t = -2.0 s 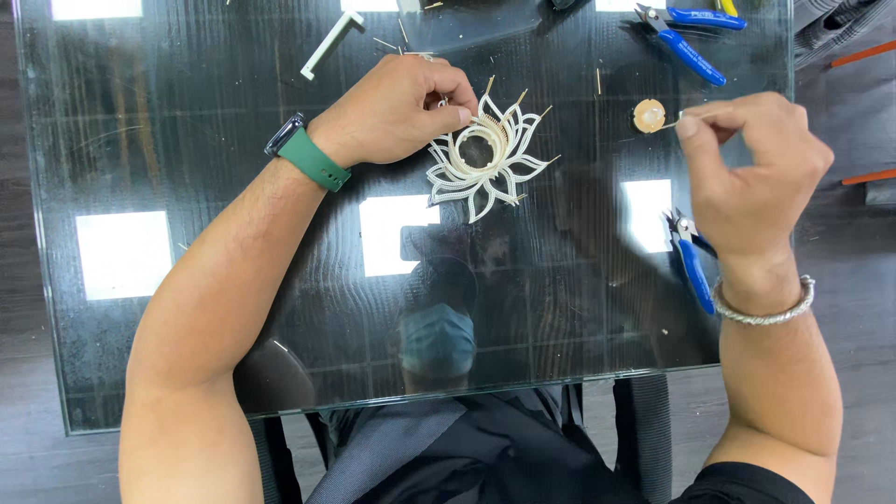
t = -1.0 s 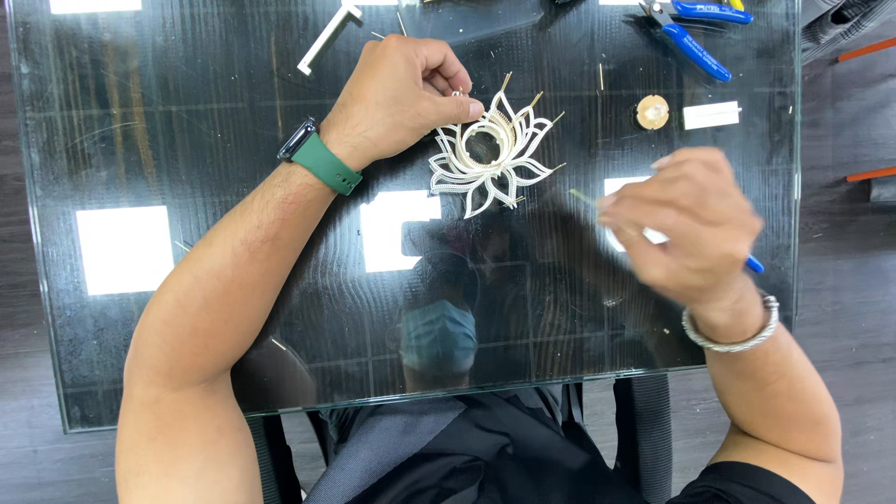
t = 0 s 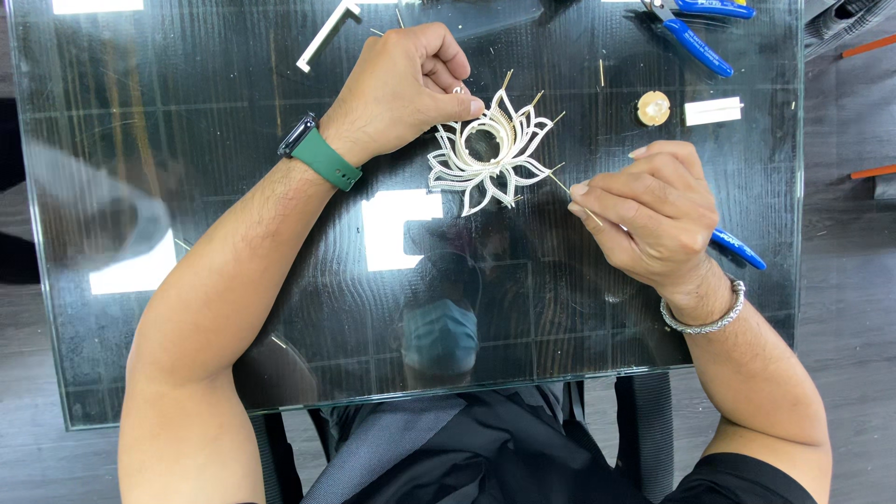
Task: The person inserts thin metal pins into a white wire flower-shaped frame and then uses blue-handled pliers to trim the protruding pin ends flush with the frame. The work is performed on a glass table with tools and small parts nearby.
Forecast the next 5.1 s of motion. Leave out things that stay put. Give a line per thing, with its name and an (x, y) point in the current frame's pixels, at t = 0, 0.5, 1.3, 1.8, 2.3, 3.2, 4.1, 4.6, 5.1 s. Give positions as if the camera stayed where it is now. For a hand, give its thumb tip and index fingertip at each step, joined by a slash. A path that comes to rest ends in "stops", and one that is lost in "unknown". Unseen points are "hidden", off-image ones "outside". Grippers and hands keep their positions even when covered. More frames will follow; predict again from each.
thin applicator stick: (575, 199) (583, 193) (695, 98) (572, 198) (569, 196) (568, 206) (691, 95) (580, 206) (535, 251)
left hand: (484, 111)/(461, 84) (486, 112)/(461, 86) (485, 112)/(460, 85) (485, 111)/(462, 85) (484, 112)/(461, 85) (486, 113)/(480, 87) (485, 85)/(505, 100) (485, 85)/(509, 103) (480, 89)/(503, 107)
right hand: (569, 193)/(579, 199) (594, 185)/(599, 193) (713, 97)/(703, 111) (564, 194)/(574, 197) (562, 192)/(571, 195) (566, 196)/(573, 207) (699, 84)/(691, 91) (603, 203)/(605, 206) (542, 252)/(538, 253)

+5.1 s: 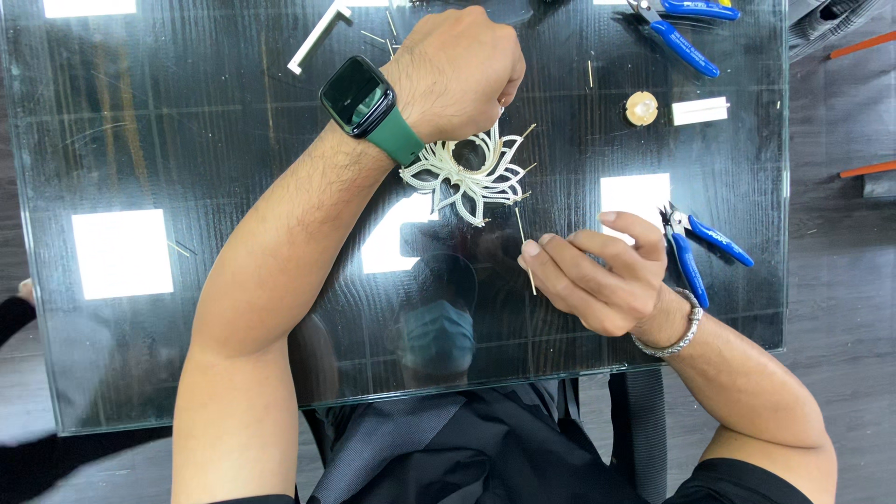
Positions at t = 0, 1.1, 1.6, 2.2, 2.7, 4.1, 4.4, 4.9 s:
white flower-shaped frame: (465, 164) (466, 165) (466, 167) (468, 167) (467, 168) (468, 164) (480, 171) (492, 172)
thin applicator stick: (525, 249) (528, 241) (604, 171) (688, 93) (517, 254) (562, 234) (732, 100) (684, 94)
left hand: (470, 89)/(494, 107) (469, 90)/(494, 109) (466, 88)/(493, 109) (466, 90)/(490, 110) (470, 90)/(493, 108) (491, 91)/(494, 88) (498, 104)/(480, 94) (511, 189)/(481, 100)
right hand: (532, 251)/(528, 251) (532, 239)/(532, 241) (686, 172)/(699, 179) (707, 86)/(699, 107) (514, 252)/(521, 254) (582, 252)/(580, 258) (747, 83)/(739, 101) (694, 84)/(688, 96)

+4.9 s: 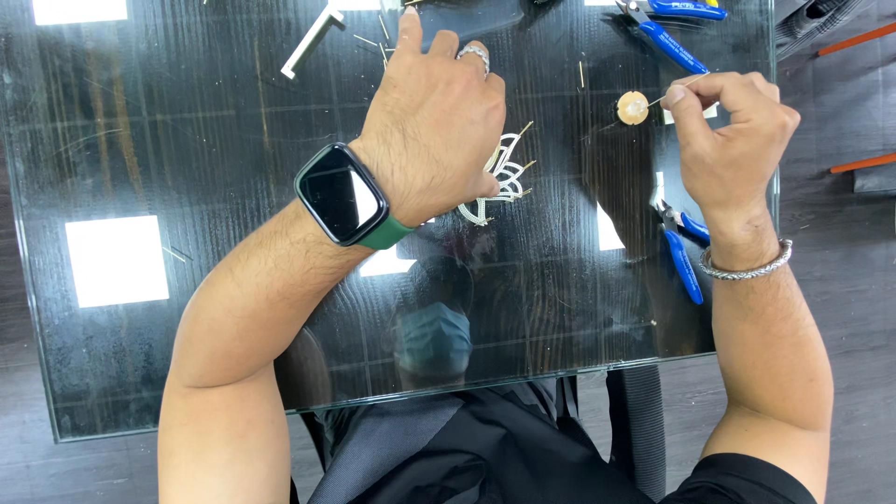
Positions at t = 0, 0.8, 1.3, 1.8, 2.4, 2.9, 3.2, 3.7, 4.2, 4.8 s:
thin applicator stick: (672, 94) (673, 92) (567, 191) (550, 208) (550, 205) (553, 207) (679, 96) (604, 156) (526, 220) (526, 218)
left hand: (503, 190)/(472, 102) (502, 200)/(489, 117) (482, 170)/(503, 134) (486, 154)/(494, 121) (487, 158)/(497, 124) (487, 159)/(493, 126) (483, 158)/(490, 128) stops
right hand: (681, 84)/(675, 96) (682, 83)/(675, 96) (575, 186)/(577, 188) (546, 196)/(552, 204) (540, 193)/(552, 204) (548, 195)/(558, 204) (681, 94)/(672, 108) (638, 143)/(636, 166) (517, 208)/(533, 217) (518, 206)/(530, 213)

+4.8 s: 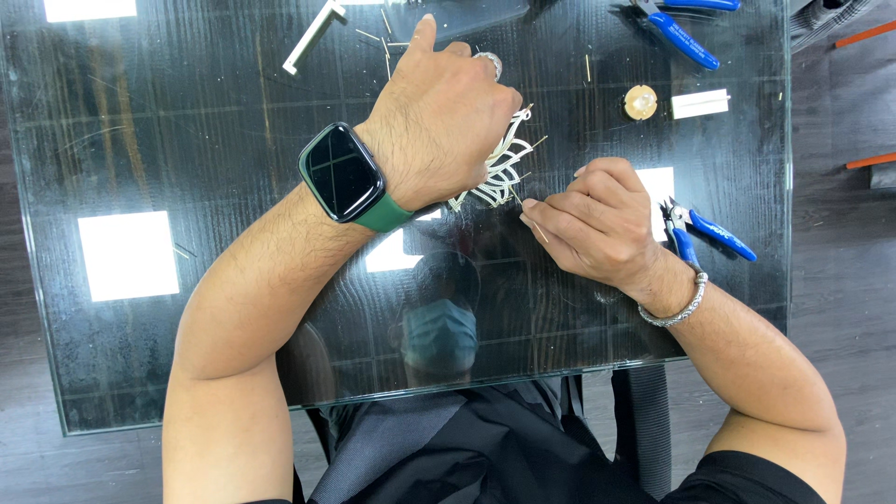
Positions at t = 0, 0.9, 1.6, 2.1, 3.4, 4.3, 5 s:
thin applicator stick: (529, 214) (683, 90) (560, 186) (559, 177) hidden hidden (541, 179)
left hand: (482, 152)/(488, 125) (474, 122)/(483, 121) (481, 131)/(491, 118) (485, 130)/(496, 115) (480, 132)/(493, 119) (481, 135)/(491, 118) (487, 135)/(497, 112)
right hand: (522, 202)/(534, 209) (682, 86)/(680, 101) (552, 177)/(564, 182) (549, 167)/(560, 172) (638, 146)/(630, 150) (677, 93)/(672, 109) (535, 172)/(544, 175)

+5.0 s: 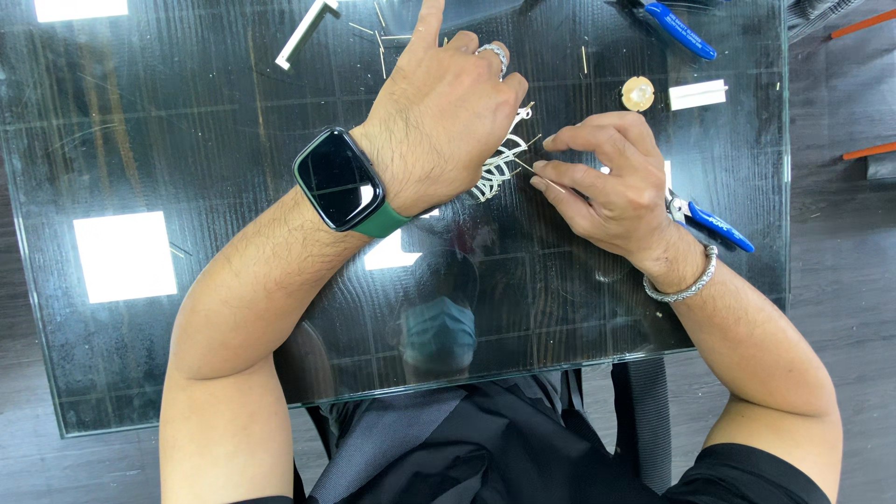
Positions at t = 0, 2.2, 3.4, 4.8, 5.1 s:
white flower-shaped frame: (496, 160) (467, 135) stops
thin applicator stick: (538, 174) (822, 75) (707, 111) stops
blue-handled cutting pliers: (700, 224) (700, 224) (696, 222) (604, 284) (604, 284)
white plastic bracket tool: (304, 31) (304, 31) (304, 31) (311, 37) (343, 45)
left hand: (483, 130)/(493, 107) (446, 60)/(413, 58) (418, 181)/(416, 146) (310, 25)/(297, 31) (333, 35)/(326, 40)
right hand: (531, 166)/(541, 169) (832, 106)/(803, 122) (673, 253)/(715, 283) (588, 219)/(595, 167) (534, 200)/(557, 87)

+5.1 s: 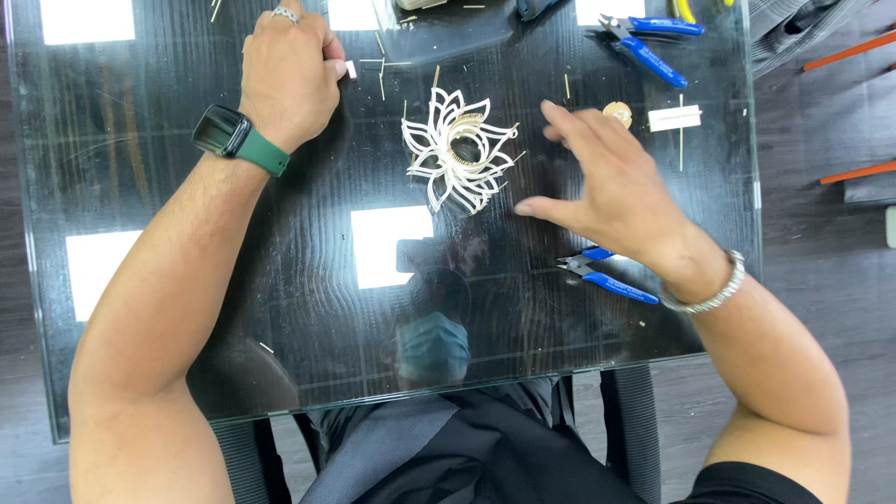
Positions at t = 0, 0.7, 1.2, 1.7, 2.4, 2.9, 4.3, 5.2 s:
white flower-shaped frame: (458, 150) (448, 162) (442, 169) (442, 169) (442, 169) (454, 151) (450, 131) (445, 125)
blue-handled cutting pliers: (596, 270) (596, 270) (596, 270) (596, 270) (652, 209) (616, 201) (511, 182) (478, 169)
white plastic bracket tool: (347, 69) (345, 36) (429, 121) (503, 136) (451, 117) (489, 157) stops
left hand: (338, 59)/(331, 64) (338, 35)/(333, 44) (424, 81)/(418, 82) (493, 148)/(487, 148) (448, 121)/(453, 120) (480, 163)/(473, 151) (456, 167)/(448, 162) (450, 158)/(449, 158)
right hand: (525, 212)/(545, 109) (502, 235)/(514, 137) (510, 183)/(510, 139) (530, 220)/(554, 196) (659, 258)/(621, 225) (594, 213)/(597, 181) (513, 203)/(538, 157) (496, 187)/(515, 149)

